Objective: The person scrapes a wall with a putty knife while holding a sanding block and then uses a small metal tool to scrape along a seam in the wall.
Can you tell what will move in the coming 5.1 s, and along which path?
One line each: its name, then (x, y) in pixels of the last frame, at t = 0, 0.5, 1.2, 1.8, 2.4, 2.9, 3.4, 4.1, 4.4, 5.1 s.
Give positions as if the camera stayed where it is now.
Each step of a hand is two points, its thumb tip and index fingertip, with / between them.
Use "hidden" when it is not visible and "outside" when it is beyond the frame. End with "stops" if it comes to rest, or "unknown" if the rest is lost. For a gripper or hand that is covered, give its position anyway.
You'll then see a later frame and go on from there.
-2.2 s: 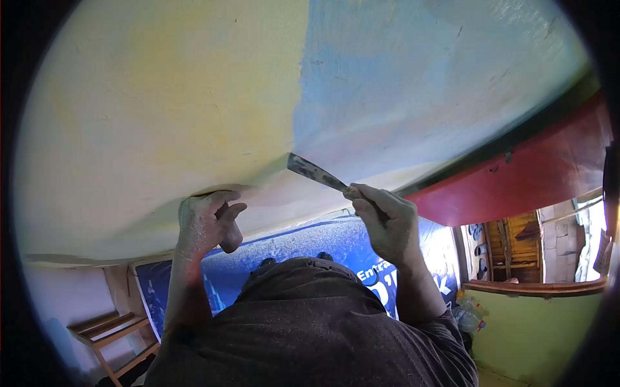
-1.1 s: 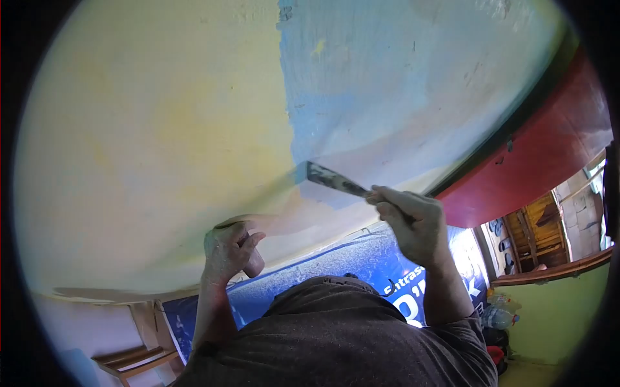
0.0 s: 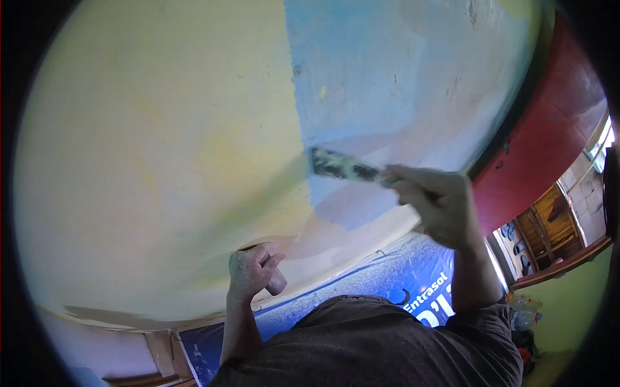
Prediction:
metal putty knife: (380, 177) (390, 175) (391, 178) (375, 220) (357, 254) (337, 251) (331, 267) (350, 242) (349, 241) (341, 225)
folded sandpaper (sanding block): (273, 279) (273, 280) (273, 281) (274, 279) (300, 291) (309, 279) (257, 263) (327, 286) (342, 273) (351, 273)
left hand: (281, 257)/(272, 251) (283, 258)/(274, 249) (284, 258)/(276, 250) (285, 255)/(276, 246) (318, 264)/(309, 261) (332, 257)/(320, 244) (259, 248)/(251, 236) (343, 256)/(335, 250) (342, 238)/(349, 243) (352, 229)/(355, 224)
right hand: (397, 186)/(390, 168) (411, 188)/(403, 166) (406, 190)/(401, 170) (384, 226)/(382, 217) (368, 268)/(364, 256) (339, 264)/(340, 245) (335, 277)/(337, 268) (362, 253)/(355, 239) (368, 259)/(354, 236) (361, 231)/(350, 221)

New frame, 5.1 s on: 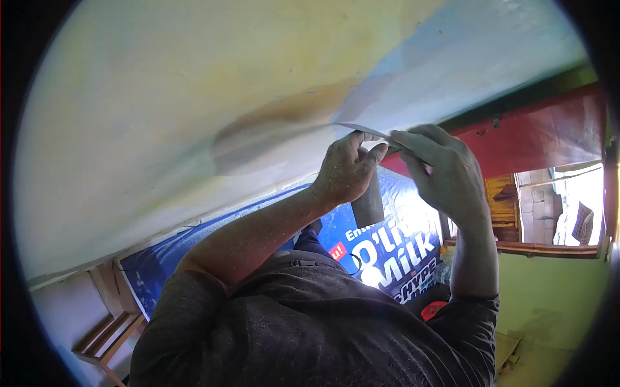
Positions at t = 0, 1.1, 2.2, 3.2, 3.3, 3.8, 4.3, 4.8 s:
metal putty knife: (386, 137) (381, 141) (378, 147) (381, 144) (380, 146) (384, 147) (382, 152) (350, 160)
folded sandpaper (sanding block): (367, 200) (363, 201) (358, 201) (359, 193) (360, 193) (362, 198) (355, 203) (318, 215)
left hand: (384, 145)/(379, 140) (375, 148)/(368, 136) (367, 151)/(359, 143) (356, 141)/(355, 140) (354, 142)/(352, 141) (365, 144)/(360, 140) (360, 153)/(351, 146) (337, 168)/(332, 160)
right hand: (412, 153)/(401, 136) (403, 158)/(394, 142) (398, 162)/(387, 147) (401, 160)/(391, 144) (396, 163)/(386, 147) (400, 164)/(389, 149) (401, 168)/(391, 154) (370, 171)/(360, 158)

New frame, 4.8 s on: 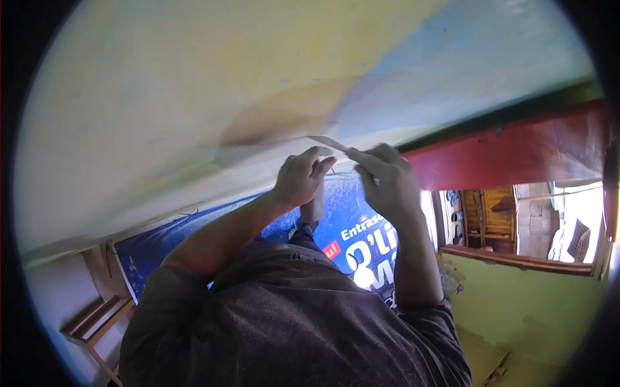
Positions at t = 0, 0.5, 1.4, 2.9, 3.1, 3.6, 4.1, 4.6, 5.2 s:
metal putty knife: (347, 151) (354, 144) (373, 147) (355, 145) (367, 142) (366, 147) (366, 146) (379, 147) (367, 153)
folded sandpaper (sanding block): (312, 205) (261, 198) (254, 194) (256, 195) stops
left hand: (334, 160)/(330, 152) (270, 158)/(264, 153) (262, 150)/(258, 147) stops
right hand: (367, 164)/(357, 150) (374, 161)/(364, 145) (388, 165)/(381, 149) (378, 163)/(368, 149) (379, 162)/(369, 149) (378, 165)/(371, 152) (380, 161)/(371, 152) (398, 164)/(388, 152) (378, 165)/(371, 157)

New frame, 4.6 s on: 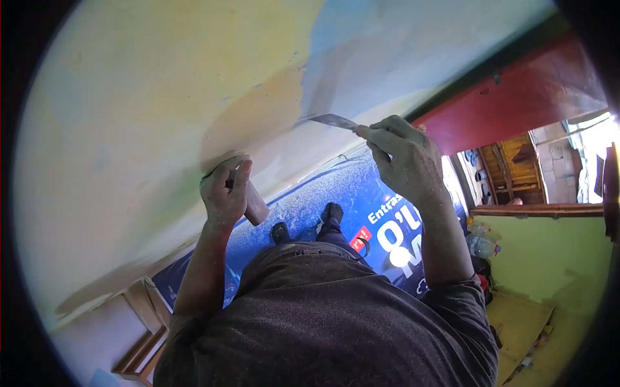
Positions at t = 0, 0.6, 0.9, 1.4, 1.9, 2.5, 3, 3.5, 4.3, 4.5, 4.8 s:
metal putty knife: (356, 128) (349, 136) (366, 123) (381, 123) (367, 123) (375, 129) (361, 143) (314, 157) (284, 159) (270, 163) (273, 161)
folded sandpaper (sanding block): (253, 204) (255, 203) (255, 202) (258, 202) (255, 203) (296, 202) (325, 191) (270, 232) (245, 257) (236, 263) (231, 256)
left hand: (247, 165)/(243, 159) (249, 163)/(243, 157) (249, 163)/(243, 157) (249, 163)/(243, 159) (250, 163)/(244, 159) (309, 159)/(302, 155) (350, 153)/(337, 144) (299, 198)/(297, 173) (271, 211)/(255, 203) (261, 216)/(243, 210) (255, 211)/(234, 206)
right hand: (381, 139)/(366, 130) (364, 146)/(354, 139) (387, 136)/(376, 126) (400, 134)/(389, 127) (381, 133)/(373, 122) (388, 141)/(384, 123) (369, 162)/(367, 138) (304, 165)/(318, 141) (266, 175)/(297, 147) (262, 165)/(286, 142) (270, 158)/(278, 147)

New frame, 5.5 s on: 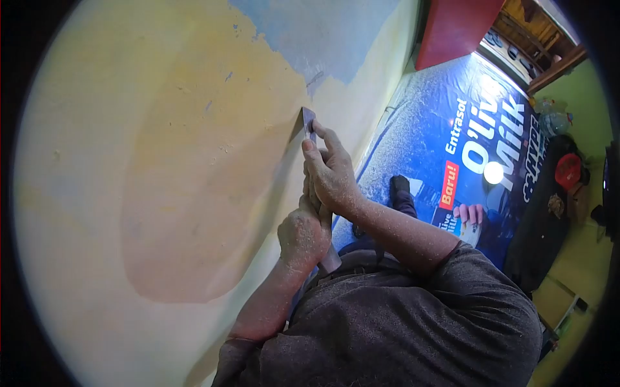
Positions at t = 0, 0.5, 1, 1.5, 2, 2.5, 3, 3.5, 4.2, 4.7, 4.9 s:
metal putty knife: (311, 143) (316, 135) (312, 136) (307, 144) (313, 136) (317, 129) (317, 131) (321, 129) (312, 132) (322, 121) (322, 117)
folded sandpaper (sanding block): (329, 257) (327, 250) (333, 251) (330, 259) (331, 256) (334, 249) (335, 254) (338, 251) (339, 255) (340, 245) (338, 239)
left hand: (330, 201)/(309, 201) (331, 195)/(309, 202) (334, 197)/(311, 198) (328, 209)/(306, 180) (333, 202)/(303, 174) (337, 192)/(308, 172) (336, 198)/(311, 167) (339, 191)/(310, 174) (339, 195)/(309, 180) (341, 186)/(312, 162) (337, 182)/(309, 166)
right hand: (305, 144)/(312, 127) (309, 132)/(314, 117) (299, 140)/(315, 116) (300, 144)/(308, 123) (301, 142)/(311, 122) (309, 130)/(317, 111) (309, 132)/(317, 112) (311, 131)/(318, 113) (307, 133)/(316, 112) (313, 123)/(320, 103) (315, 116)/(322, 100)

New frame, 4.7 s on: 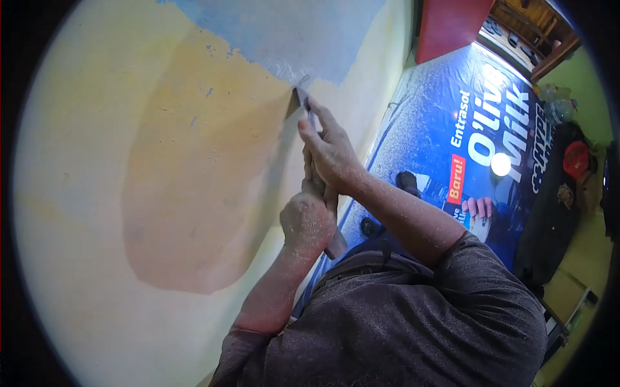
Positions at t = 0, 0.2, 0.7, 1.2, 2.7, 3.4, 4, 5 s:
metal putty knife: (311, 123) (311, 118) (313, 124) (312, 129) (320, 121) (309, 133) (312, 122) (320, 104)
folded sandpaper (sanding block): (335, 243) (334, 237) (339, 242) (338, 245) (344, 230) (342, 244) (340, 238) (343, 223)
left hand: (334, 185)/(305, 163) (331, 181)/(304, 167) (341, 185)/(312, 161) (337, 188)/(309, 173) (341, 186)/(325, 189) (341, 188)/(317, 178) (336, 184)/(315, 181) (339, 171)/(319, 175)
right hand: (300, 125)/(308, 105) (302, 119)/(310, 102) (302, 126)/(312, 105) (303, 129)/(312, 108) (311, 120)/(320, 96) (299, 136)/(310, 107) (299, 126)/(311, 100) (309, 103)/(315, 89)

